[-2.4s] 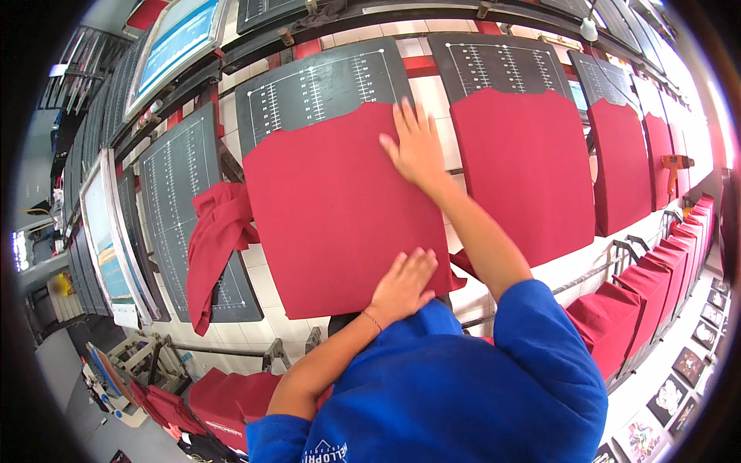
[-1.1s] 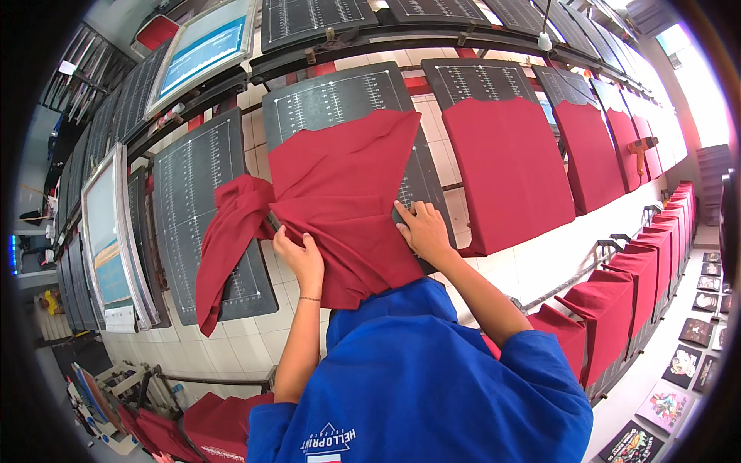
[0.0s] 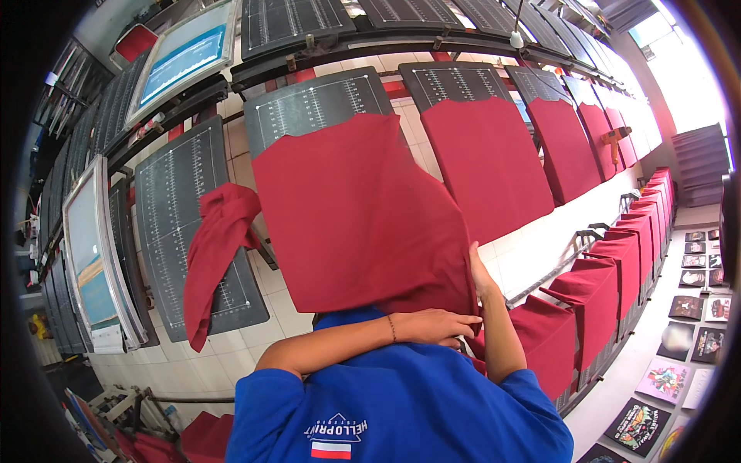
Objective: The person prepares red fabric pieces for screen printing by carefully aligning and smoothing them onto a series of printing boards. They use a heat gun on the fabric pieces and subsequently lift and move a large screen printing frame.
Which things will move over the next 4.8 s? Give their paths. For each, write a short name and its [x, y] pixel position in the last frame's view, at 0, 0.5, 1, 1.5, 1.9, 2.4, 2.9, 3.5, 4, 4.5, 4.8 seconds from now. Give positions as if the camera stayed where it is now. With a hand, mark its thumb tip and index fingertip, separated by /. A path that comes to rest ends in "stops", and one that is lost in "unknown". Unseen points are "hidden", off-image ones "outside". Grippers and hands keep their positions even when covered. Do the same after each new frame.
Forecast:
red fabric piece: [217, 245] [217, 245] [217, 245] [217, 245] [217, 245] [217, 245] [217, 245] [200, 264] [183, 264] [177, 265] [178, 268]
left hand: [456, 339]/[465, 332] [403, 209]/[388, 182] [400, 272]/[393, 242] [320, 149]/[294, 135] [352, 282]/[326, 263] [316, 286]/[285, 271] [226, 318]/[214, 309] [184, 327]/[181, 322] [174, 323]/[167, 309] [168, 322]/[157, 314] [158, 314]/[159, 313]
right hand: [471, 243]/[445, 250] [475, 266]/[480, 260] [358, 162]/[354, 136] [413, 266]/[418, 235] [350, 221]/[355, 182] [338, 176]/[357, 143] [378, 306]/[400, 284] [202, 342]/[194, 327] [163, 292]/[171, 301] [156, 293]/[162, 302] [160, 307]/[165, 305]

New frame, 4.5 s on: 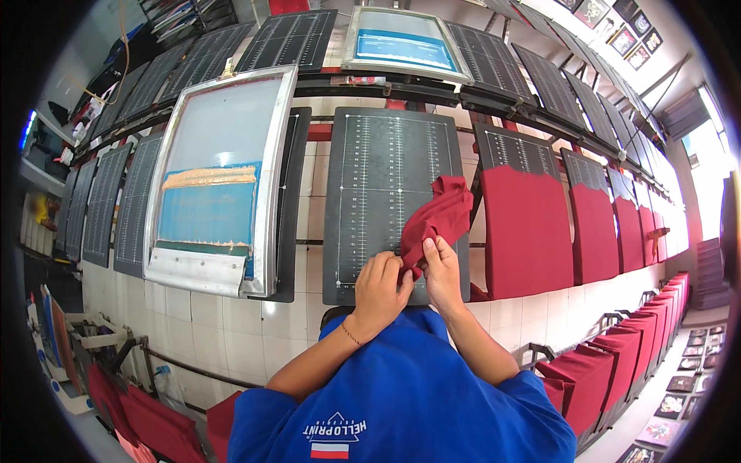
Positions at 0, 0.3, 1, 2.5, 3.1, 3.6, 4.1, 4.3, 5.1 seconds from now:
red fabric piece: [438, 222] [432, 225] [445, 143] [391, 218] [386, 226] [386, 247] [395, 244] [396, 238] [396, 234]
left hand: [409, 274]/[401, 262] [392, 263]/[392, 262] [248, 27]/[247, 24] [307, 295]/[318, 296] [304, 296]/[312, 294] [309, 316]/[312, 319] [317, 175]/[320, 180] [317, 167]/[317, 173] [362, 175]/[356, 158]
right hand: [429, 237]/[421, 250] [411, 255]/[410, 255] [626, 121]/[623, 105] [469, 286]/[454, 288] [461, 291]/[448, 291] [465, 306]/[456, 308] [474, 188]/[468, 191] [477, 177]/[473, 180] [399, 182]/[401, 162]

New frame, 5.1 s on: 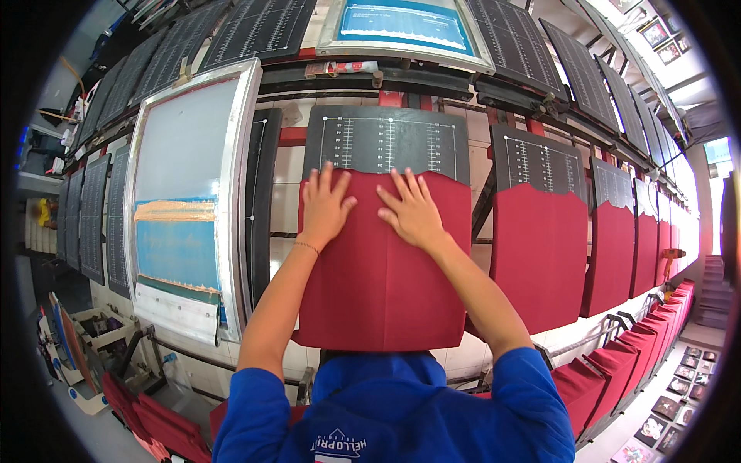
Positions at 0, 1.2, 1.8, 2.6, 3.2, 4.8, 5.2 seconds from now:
left hand: [344, 196]/[336, 174] [287, 338]/[295, 341] [314, 376]/[322, 379] [359, 343]/[344, 319] [419, 288]/[410, 255] [332, 281]/[305, 265] [329, 300]/[312, 277]
right hand: [388, 207]/[392, 180] [385, 216]/[394, 179] [336, 305]/[332, 270] [364, 213]/[379, 183] [435, 223]/[451, 195] [386, 188]/[411, 162] [383, 349]/[400, 317]

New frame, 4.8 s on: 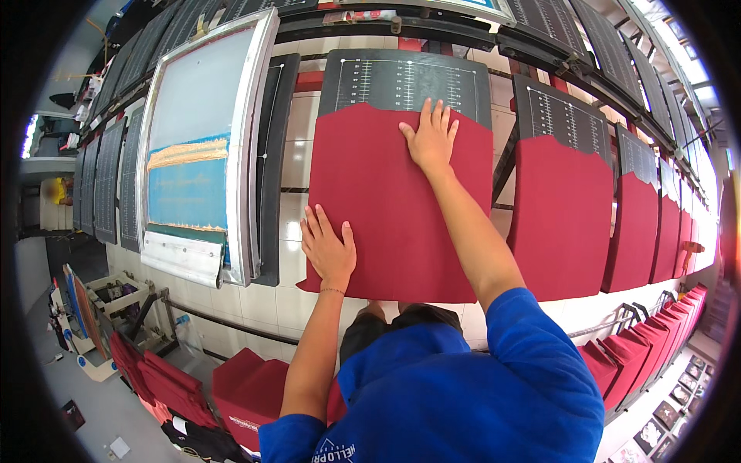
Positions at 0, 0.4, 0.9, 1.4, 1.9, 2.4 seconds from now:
large screen printing frame with squeegee: [201, 148] [201, 148] [210, 153] [210, 153] [330, 167] [500, 433]
left hand: [344, 225]/[317, 207] [338, 241]/[322, 216] [145, 210]/[153, 208] [150, 209]/[162, 207] [178, 179]/[201, 177] [495, 353]/[486, 347]
right hand: [403, 131]/[429, 106] [394, 302]/[414, 267] [266, 205]/[283, 193] [253, 205]/[273, 186] [371, 332]/[407, 303] outside

